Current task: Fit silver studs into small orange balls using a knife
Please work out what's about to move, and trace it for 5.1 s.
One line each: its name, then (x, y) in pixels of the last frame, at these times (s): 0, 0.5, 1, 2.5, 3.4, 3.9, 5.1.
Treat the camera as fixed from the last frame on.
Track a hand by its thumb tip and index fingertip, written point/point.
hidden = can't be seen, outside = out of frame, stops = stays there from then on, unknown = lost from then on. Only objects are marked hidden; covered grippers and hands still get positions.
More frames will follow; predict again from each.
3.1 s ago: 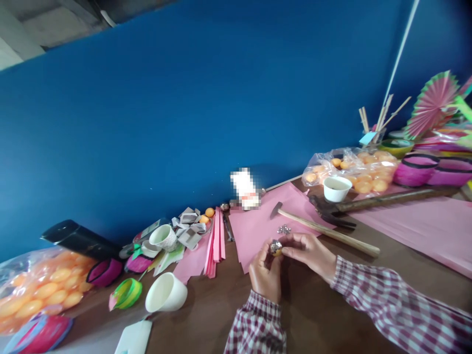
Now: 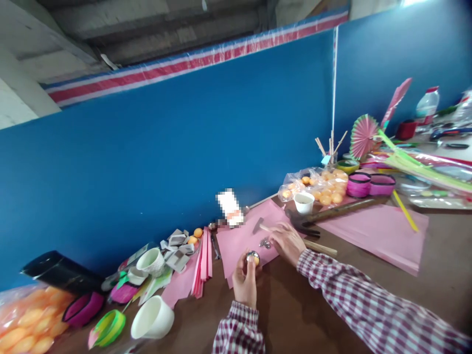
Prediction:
left hand: (253, 256)/(249, 249) (260, 260)/(249, 249) (262, 261)/(252, 249) stops
right hand: (273, 238)/(271, 243) (273, 239)/(270, 240) (267, 246)/(266, 249) (261, 258)/(262, 261) (261, 260)/(264, 263) (261, 259)/(264, 260) (260, 260)/(257, 253)

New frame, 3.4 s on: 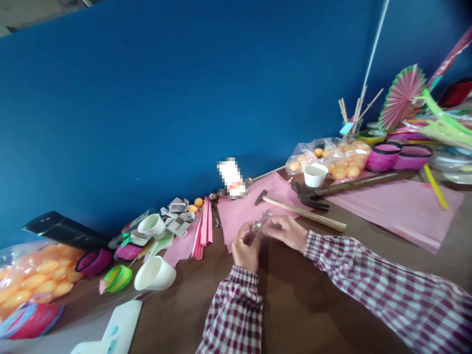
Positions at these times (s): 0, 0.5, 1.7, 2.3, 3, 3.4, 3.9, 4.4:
left hand: (264, 233)/(255, 222) (264, 234)/(256, 222) (264, 233)/(255, 221) (254, 229)/(252, 223) (253, 226)/(255, 221) (250, 227)/(248, 220) (243, 226)/(246, 223) (240, 225)/(246, 221)
right hand: (263, 230)/(264, 233) (262, 230)/(265, 231) (261, 230)/(258, 223) (264, 229)/(259, 223) (263, 232)/(259, 222) (271, 217)/(265, 209) (273, 215)/(268, 218) (276, 212)/(275, 217)

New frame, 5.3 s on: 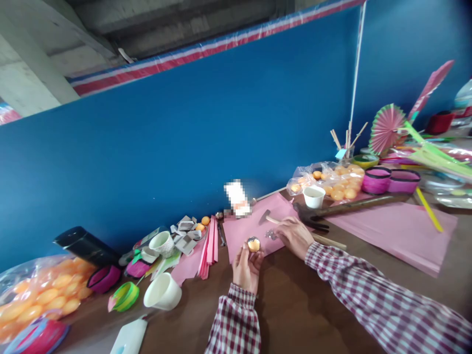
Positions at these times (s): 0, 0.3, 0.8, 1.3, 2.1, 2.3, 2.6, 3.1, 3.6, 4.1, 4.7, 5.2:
orange ball with silver studs: (254, 244) (245, 243) (241, 246) (238, 247) (235, 247) (237, 248) (237, 248) (236, 247) stops
small hammer with light wooden handle: (301, 232) (301, 232) (301, 232) (298, 233) (287, 245) stops
left hand: (248, 244)/(249, 240) (245, 245)/(241, 237) (249, 247)/(239, 240) (247, 248)/(236, 239) (243, 247)/(235, 240) (243, 248)/(234, 240) (244, 249)/(234, 240) (242, 246)/(234, 240) (238, 245)/(234, 238) (233, 245)/(236, 241) (233, 245)/(231, 238) (231, 245)/(235, 241)
right hand: (278, 232)/(277, 236) (288, 229)/(282, 224) (299, 230)/(292, 229) (292, 230)/(286, 225) (280, 246)/(275, 238) stops

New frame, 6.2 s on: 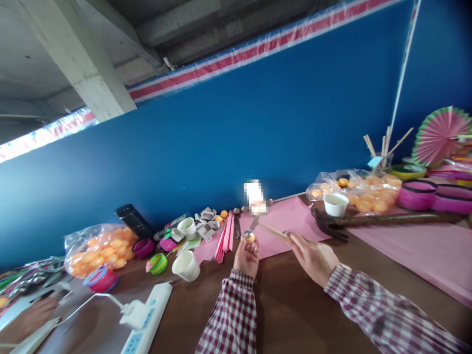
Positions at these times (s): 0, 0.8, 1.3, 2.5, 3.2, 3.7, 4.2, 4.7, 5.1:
left hand: (244, 237)/(247, 235) (244, 238)/(248, 236) (246, 238)/(247, 236) (247, 238)/(245, 233) (248, 238)/(244, 232) (252, 238)/(244, 231) (256, 240)/(247, 233) (254, 242)/(246, 234) (249, 238)/(241, 231)

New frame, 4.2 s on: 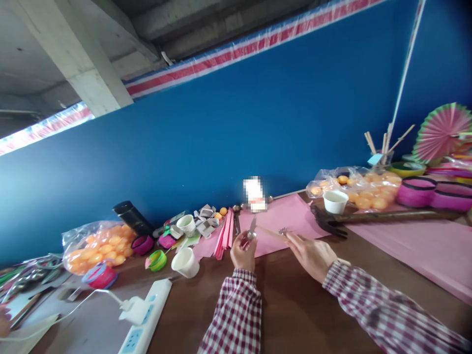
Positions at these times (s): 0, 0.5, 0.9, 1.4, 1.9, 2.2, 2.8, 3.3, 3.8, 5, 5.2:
left hand: (255, 237)/(247, 230) (254, 238)/(245, 230) (248, 235)/(241, 228) (248, 234)/(247, 230) (244, 233)/(246, 232) stops

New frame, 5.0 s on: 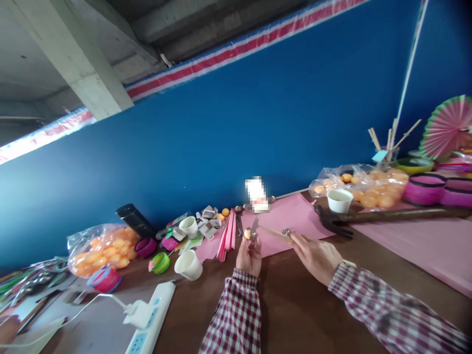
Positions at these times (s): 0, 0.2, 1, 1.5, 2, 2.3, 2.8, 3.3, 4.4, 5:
orange ball with silver studs: (249, 234) (248, 235) (250, 234) (261, 236) (263, 235) (267, 236) (268, 236) (270, 238) stops
small hammer with light wooden handle: (301, 244) (301, 241) (319, 227) (323, 233) stops
left hand: (246, 238)/(248, 233) (246, 237)/(248, 233) (246, 237)/(253, 233) (255, 238)/(260, 236) (258, 237)/(262, 235) (264, 238)/(262, 236) (266, 239)/(263, 235) (270, 241)/(264, 233) (277, 245)/(270, 233) (277, 245)/(270, 233)
right hand: (294, 242)/(290, 234) (295, 242)/(290, 233) (315, 228)/(307, 216) (319, 229)/(312, 226) unknown

